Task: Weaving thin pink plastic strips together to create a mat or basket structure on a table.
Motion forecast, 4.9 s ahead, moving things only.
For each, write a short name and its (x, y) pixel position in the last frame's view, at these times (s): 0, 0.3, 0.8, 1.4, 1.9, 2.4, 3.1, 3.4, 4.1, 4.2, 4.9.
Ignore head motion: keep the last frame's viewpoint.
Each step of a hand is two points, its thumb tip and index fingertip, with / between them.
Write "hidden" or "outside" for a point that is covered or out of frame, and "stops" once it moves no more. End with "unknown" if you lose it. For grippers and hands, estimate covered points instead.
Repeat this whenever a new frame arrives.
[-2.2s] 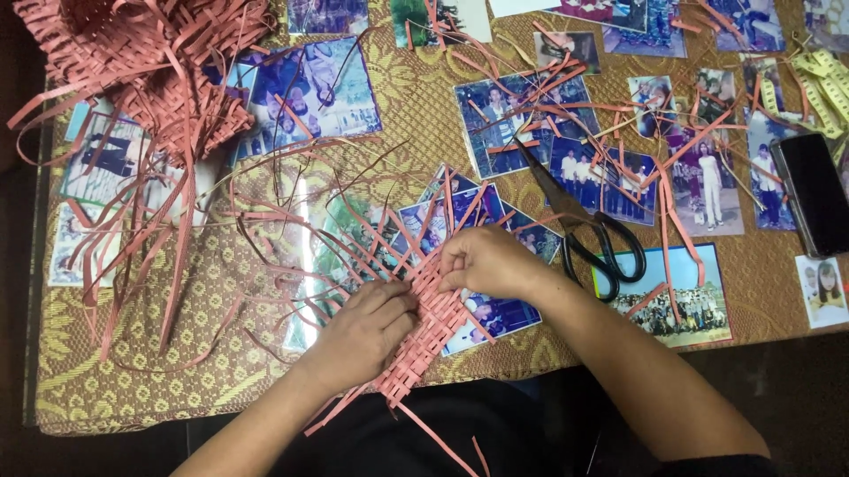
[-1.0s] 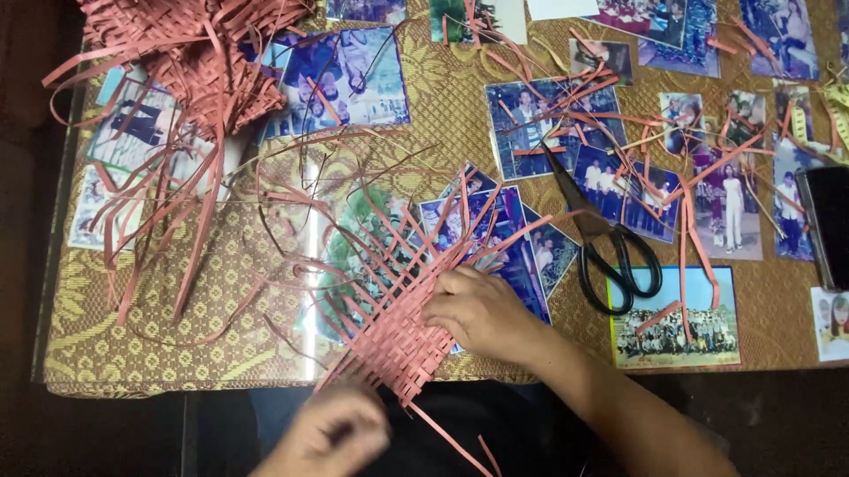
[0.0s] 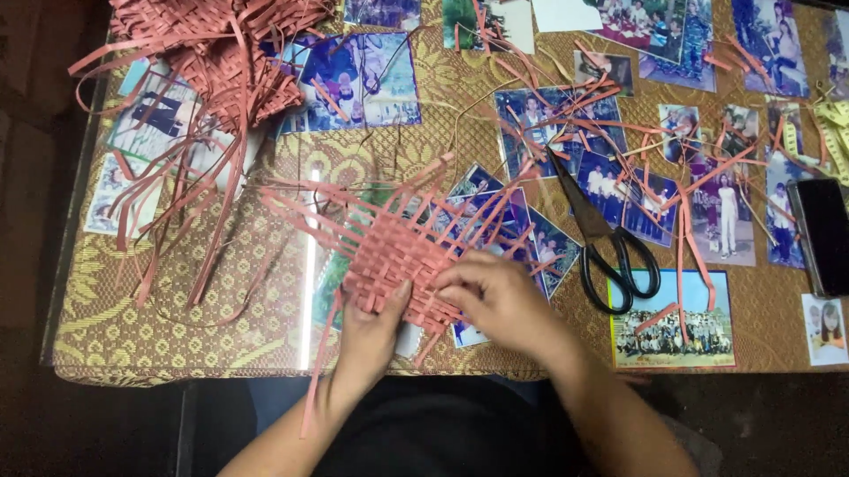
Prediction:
small flat pink woven mat: (405, 272) (405, 271) (407, 273) (415, 273) (403, 275) (398, 273) (403, 285) (410, 289) (398, 282) stops
left hand: (408, 280)/(397, 260) (409, 278)/(399, 253) (410, 296)/(407, 281) (435, 286)/(427, 271) (403, 277)/(405, 263) (383, 277)/(388, 256) (393, 287)/(397, 280) (403, 293)/(416, 278) (387, 286)/(403, 272) (387, 284)/(398, 266) (396, 287)/(393, 259)
right hand: (444, 287)/(432, 286) (445, 275)/(430, 269) (438, 285)/(430, 287) (430, 283)/(425, 289) (435, 295)/(421, 292) (423, 288)/(415, 291) (426, 291)/(432, 306) (429, 295)/(435, 310) (426, 298)/(424, 297) (427, 297)/(423, 292) (425, 302)/(429, 296)

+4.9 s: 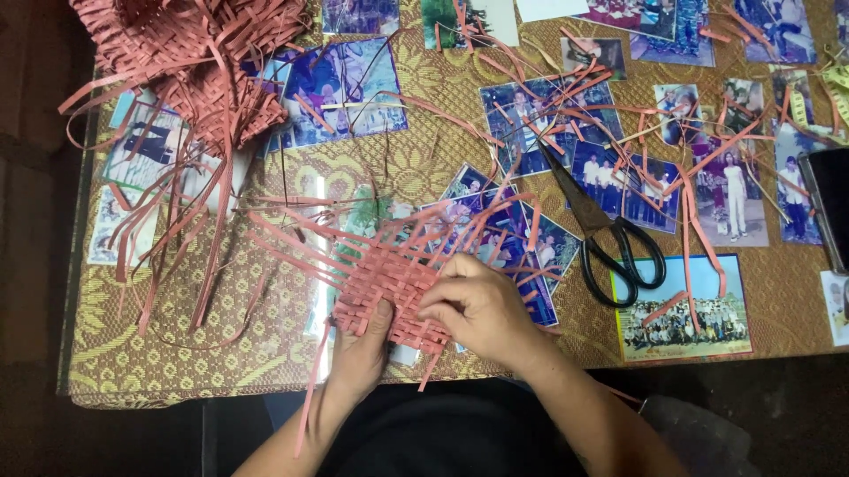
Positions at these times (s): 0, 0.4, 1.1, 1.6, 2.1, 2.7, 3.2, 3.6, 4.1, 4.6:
left hand: (386, 299)/(385, 270) (390, 302)/(398, 281) (451, 459)/(472, 447) (434, 335)/(430, 294) (432, 336)/(429, 302) (431, 335)/(432, 304) (450, 324)/(448, 293) (444, 316)/(466, 284) (455, 301)/(462, 282) (447, 316)/(447, 295)
right hand: (417, 313)/(420, 306) (411, 308)/(446, 294) (453, 330)/(461, 294) (453, 326)/(458, 288) (451, 322)/(447, 284) (473, 316)/(472, 290) (500, 288)/(492, 279) (536, 285)/(533, 258) (527, 307)/(522, 290) (489, 299)/(487, 286)

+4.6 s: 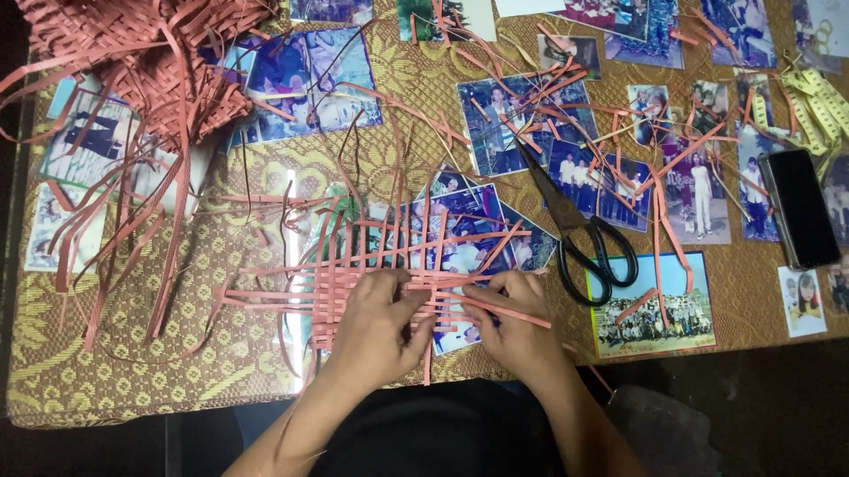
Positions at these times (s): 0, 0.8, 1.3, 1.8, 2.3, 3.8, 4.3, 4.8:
small flat pink woven mat: (377, 309) (378, 310) (370, 316) (368, 319) stops
left hand: (426, 324)/(426, 302) (438, 331)/(410, 310) (432, 330)/(436, 306) (431, 330)/(429, 311) (432, 334)/(412, 308) (417, 355)/(391, 322) stops
right hand: (469, 306)/(467, 292) (480, 307)/(461, 315) (480, 333)/(469, 321) (469, 336)/(470, 326) (460, 344)/(448, 343) (406, 301)/(431, 317) (406, 301)/(431, 317) (401, 302)/(426, 325)

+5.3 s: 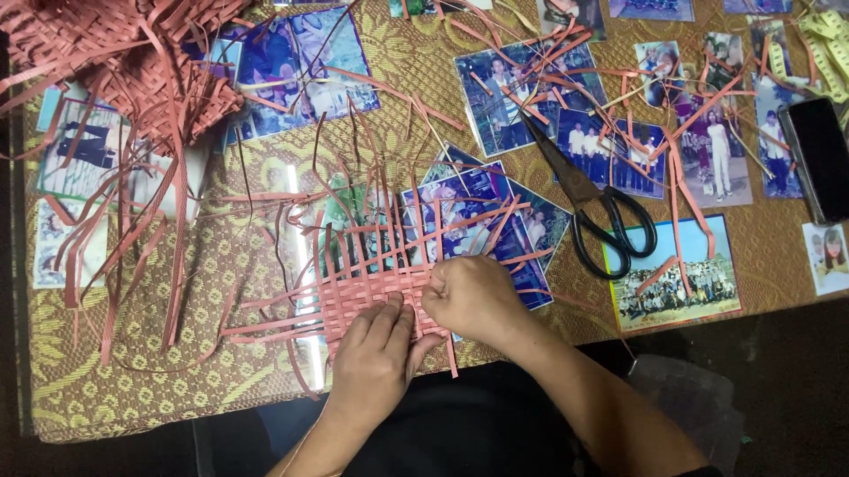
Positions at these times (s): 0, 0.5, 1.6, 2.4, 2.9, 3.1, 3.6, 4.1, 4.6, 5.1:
small flat pink woven mat: (382, 311) (383, 310) (360, 270) (345, 279) (350, 281) (347, 279) (353, 278) (354, 275) (366, 274) (376, 268)
left hand: (443, 340)/(409, 313) (441, 341)/(409, 313) (378, 265)/(376, 244) (364, 283)/(361, 263) (370, 292)/(361, 269) (364, 279)/(358, 256) (372, 277)/(360, 249) (372, 280)/(357, 256) (376, 273)/(362, 242) (401, 282)/(386, 249)
right hand: (432, 290)/(444, 312) (421, 289)/(424, 305) (433, 286)/(431, 296) (408, 275)/(410, 284) (404, 279)/(404, 286) (407, 279)/(405, 277) (426, 276)/(422, 269) (419, 285)/(416, 276) (438, 288)/(434, 290) (455, 330)/(435, 316)

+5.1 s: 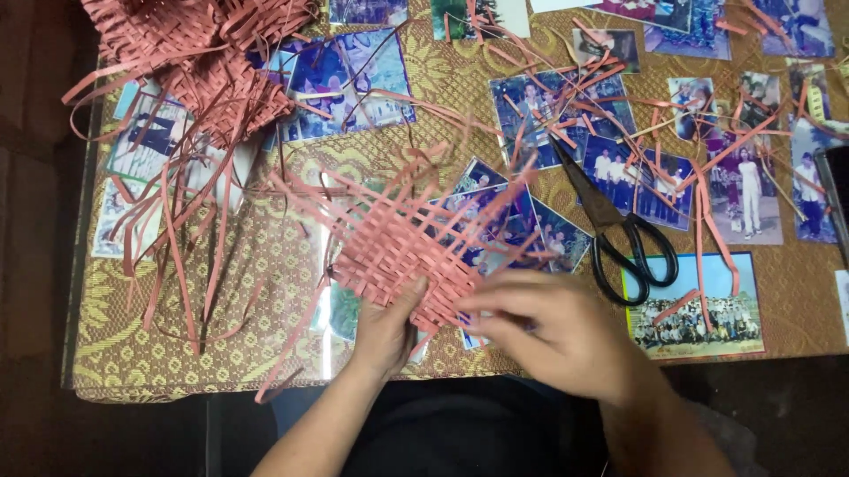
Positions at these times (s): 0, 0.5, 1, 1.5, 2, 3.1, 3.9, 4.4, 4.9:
small flat pink woven mat: (402, 265) (418, 274) (419, 274) (416, 279) (420, 277) (381, 274) (388, 280) (464, 300) (449, 286)
left hand: (425, 280)/(413, 248) (449, 300)/(437, 267) (450, 303)/(434, 263) (451, 299)/(437, 261) (446, 302)/(440, 273) (410, 281)/(397, 251) (426, 283)/(423, 270) (472, 470)/(488, 451) (451, 291)/(442, 273)
right hand: (473, 321)/(456, 308) (471, 291)/(453, 283) (438, 287)/(441, 288) (438, 287)/(443, 283) (430, 270)/(430, 268) (456, 306)/(444, 302) (444, 290)/(442, 292) (513, 285)/(518, 285) (501, 327)/(520, 304)

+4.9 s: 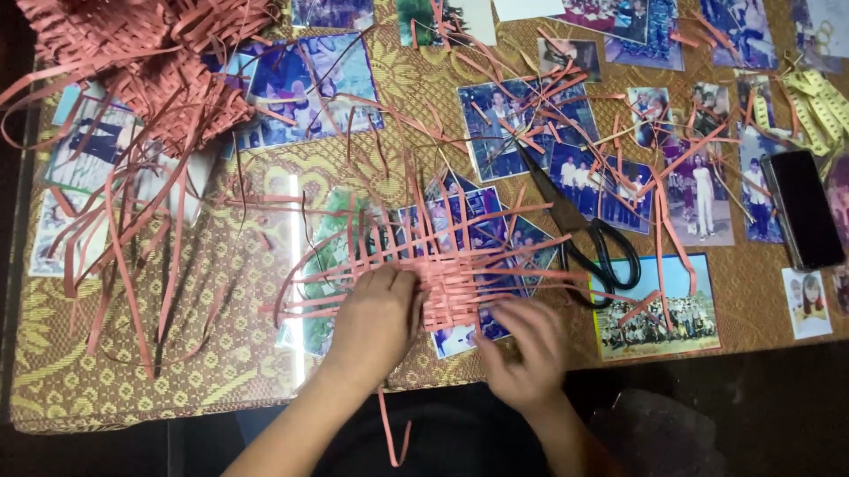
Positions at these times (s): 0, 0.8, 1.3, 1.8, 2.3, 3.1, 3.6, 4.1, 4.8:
small flat pink woven mat: (422, 294) (422, 291) (417, 292) (408, 298) (408, 300) (404, 297) (391, 288) (384, 289) (384, 300)
left hand: (423, 300)/(414, 282) (426, 288)/(410, 304) (391, 307)/(395, 305) (409, 309)/(406, 283) (405, 310)/(389, 317) (421, 346)/(408, 313) (386, 292)/(391, 268) (365, 289)/(369, 262) (365, 304)/(386, 283)
right hand: (475, 336)/(493, 311) (446, 292)/(462, 255) (445, 296)/(447, 287) (431, 276)/(424, 277) (424, 291)/(414, 285) (428, 273)/(418, 273) (420, 304)/(413, 302) (423, 292)/(421, 299) (416, 301)/(427, 319)

